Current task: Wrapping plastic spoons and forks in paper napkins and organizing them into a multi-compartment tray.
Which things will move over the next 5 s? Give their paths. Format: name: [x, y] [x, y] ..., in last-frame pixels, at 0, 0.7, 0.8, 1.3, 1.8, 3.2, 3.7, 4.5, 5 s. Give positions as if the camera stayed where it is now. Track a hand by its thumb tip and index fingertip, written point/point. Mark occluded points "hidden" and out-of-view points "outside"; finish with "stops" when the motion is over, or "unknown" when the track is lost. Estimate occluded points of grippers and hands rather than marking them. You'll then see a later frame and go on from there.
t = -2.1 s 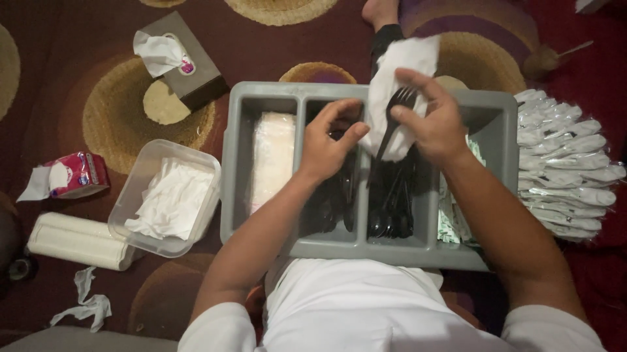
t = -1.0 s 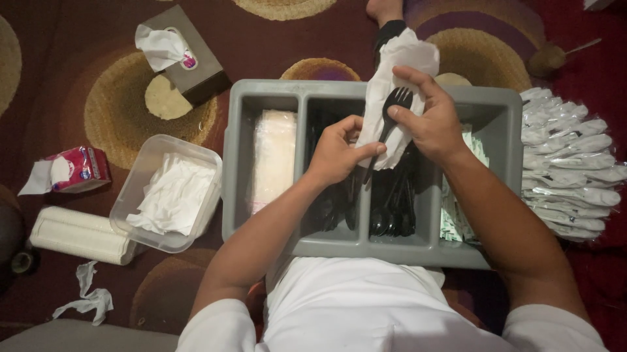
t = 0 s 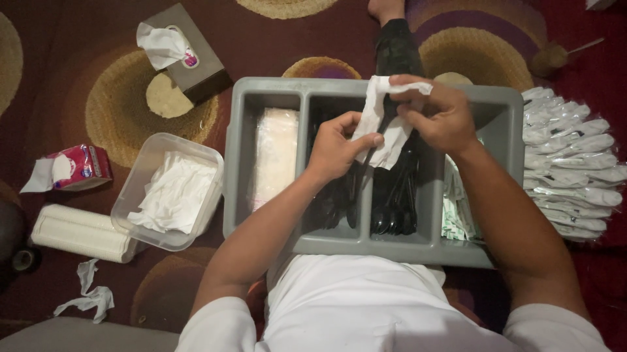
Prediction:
white paper napkin: [384, 115] [377, 99] [376, 99] [371, 99] [357, 110] [364, 127] [360, 138] [368, 148] [371, 157]
black plastic fork: [380, 132] [366, 136] [365, 137] [367, 138] [362, 146] [365, 158] [363, 166] [369, 170] [371, 180]
left hand: [382, 139]/[374, 125] [370, 127]/[362, 116] [370, 126]/[362, 115] [372, 128]/[360, 108] [344, 106]/[333, 98] [357, 124]/[348, 105] [365, 130]/[357, 120] [373, 138]/[365, 123] [381, 156]/[374, 124]
right hand: [398, 108]/[392, 90] [389, 132]/[384, 102] [391, 135]/[387, 95] [382, 142]/[375, 102] [376, 148]/[364, 116] [369, 158]/[362, 147] [367, 169]/[357, 156] [376, 136]/[373, 123] [377, 146]/[372, 130]

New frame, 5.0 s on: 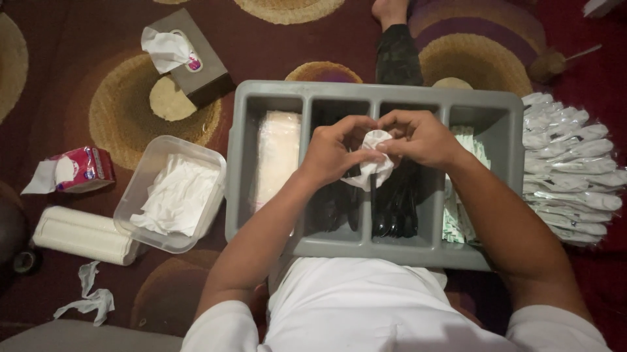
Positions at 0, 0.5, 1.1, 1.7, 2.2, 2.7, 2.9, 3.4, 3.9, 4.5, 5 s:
white paper napkin: [373, 159] [376, 165] [404, 123] [407, 115] [406, 121] [405, 120] [399, 134] [393, 180] [396, 139] [393, 139] [396, 156]
black plastic fork: [373, 182] [375, 189] [382, 139] [387, 130] hidden hidden hidden hidden [370, 102] [366, 98] hidden
left hand: [384, 158]/[377, 126] [387, 165]/[374, 125] [369, 138]/[368, 129] [365, 132]/[368, 126] [366, 148]/[369, 139] [367, 141]/[370, 137] [362, 147]/[365, 146] [359, 167]/[360, 166] [348, 116]/[345, 104] [360, 131]/[363, 124] [365, 137]/[363, 135]
right hand: [379, 148]/[375, 133] [381, 157]/[375, 143] [415, 114]/[419, 104] [422, 104]/[429, 95] [417, 108]/[423, 97] [420, 105]/[427, 96] [416, 123]/[423, 114] [410, 189]/[365, 176] [413, 154]/[382, 120] [405, 157]/[379, 120] [408, 169]/[375, 141]

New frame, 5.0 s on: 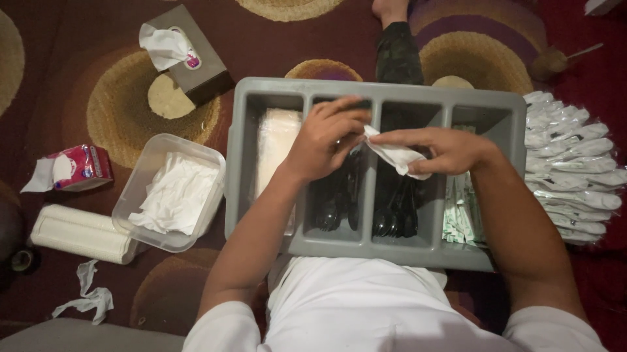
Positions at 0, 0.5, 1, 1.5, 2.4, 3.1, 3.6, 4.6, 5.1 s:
white paper napkin: [397, 154] [393, 157] [390, 161] [387, 160] [389, 159] [396, 136] [267, 37] [263, 32] [252, 22]
left hand: [366, 135]/[363, 133] [361, 131]/[358, 130] [351, 131]/[359, 128] [349, 121]/[355, 113] [354, 153]/[356, 153] [355, 147]/[354, 152] [268, 77]/[273, 87] [262, 87]/[268, 85] [254, 86]/[260, 83]
right hand: [408, 168]/[375, 139] [403, 172]/[369, 141] [397, 174]/[359, 149] [402, 171]/[361, 149] [407, 166]/[361, 146] [417, 143]/[402, 93] [448, 95]/[449, 91] [268, 120]/[273, 120] [271, 128]/[278, 124]

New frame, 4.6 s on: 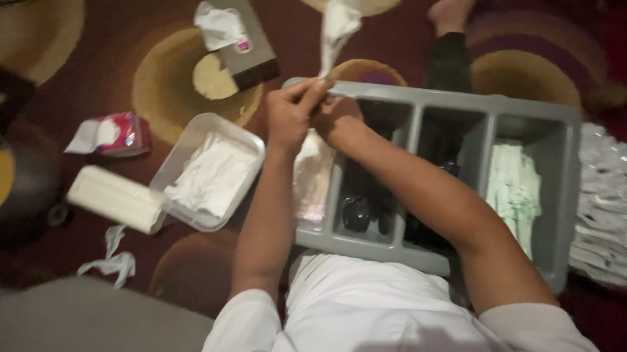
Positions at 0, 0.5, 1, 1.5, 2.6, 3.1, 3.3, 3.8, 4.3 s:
white paper napkin: [337, 29] [330, 18] [311, 18] [437, 95] [419, 66] [410, 57] [410, 56] [446, 108] [442, 102]
clear plastic sleeve: hidden hidden [331, 123] [440, 109] [403, 114] [403, 118] [432, 100] [504, 63] [495, 70]
left hand: [325, 83]/[330, 82] [319, 81]/[325, 79] [308, 81]/[312, 80] [391, 127]/[395, 117] [386, 118]/[391, 113] [383, 111]/[384, 105] [382, 111]/[383, 103] [401, 141]/[401, 143] [400, 135]/[400, 137]
right hand: [313, 115]/[318, 116] [319, 124]/[326, 121] [347, 114]/[344, 93] [430, 118]/[445, 125] [434, 112]/[429, 93] [396, 139]/[398, 136] [425, 109]/[424, 107] [508, 61]/[512, 66] [503, 66]/[505, 68]

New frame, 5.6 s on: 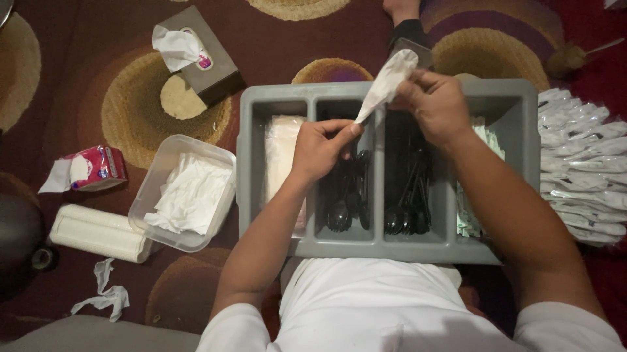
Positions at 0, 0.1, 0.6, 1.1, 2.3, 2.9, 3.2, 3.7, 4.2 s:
white paper napkin: [388, 82] [389, 79] [361, 61] [369, 66] [409, 81] [429, 100] [434, 105] stops
clear plastic sleeve: [402, 70] [395, 74] [365, 59] [372, 58] [415, 70] [441, 85] [444, 91] stops
green and white wrapped toothpick: hidden hidden hidden hidden [386, 173] [401, 151] [406, 148] [410, 144] [410, 143]
left hand: [356, 127]/[359, 125] [358, 126]/[361, 125] [350, 117]/[354, 121] [355, 120]/[359, 122] [383, 133]/[386, 129] [394, 143]/[398, 134] [397, 148]/[402, 137] [393, 149]/[402, 140] [396, 153]/[406, 139]
right hand: [394, 81]/[392, 81] [382, 91]/[382, 92] [496, 100]/[495, 104] [478, 165]/[481, 168] [385, 172]/[382, 167] [396, 154]/[404, 153] [401, 149]/[410, 148] [408, 142]/[418, 142] [409, 137]/[422, 117]

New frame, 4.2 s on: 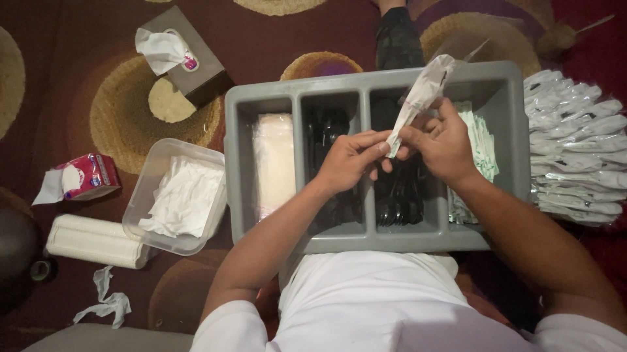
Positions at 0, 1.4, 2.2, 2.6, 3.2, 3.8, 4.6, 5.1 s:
white paper napkin: [423, 93] [427, 106] [433, 97] [441, 91] [429, 80] [446, 71] [370, 99] [352, 92]
clear plastic sleeve: [434, 78] [440, 93] [443, 86] [445, 88] [426, 90] [435, 91] [378, 119] [363, 111]
green and white wrapped toothpick: [403, 134] [406, 133] [412, 127] [419, 124] [412, 116] [425, 107] [383, 130] [375, 123]
left hand: [388, 145]/[398, 130] [392, 154]/[394, 141] [393, 153]/[392, 138] [391, 152]/[391, 142] [390, 149]/[379, 122] [383, 149]/[383, 125] [379, 135]/[374, 134] [368, 123]/[366, 127]
right hand: [400, 128]/[414, 107] [405, 124]/[396, 116] [409, 111]/[417, 117] [422, 104]/[430, 107] [398, 129]/[404, 125] [403, 126]/[403, 121] [383, 162]/[379, 144] [389, 143]/[382, 137]

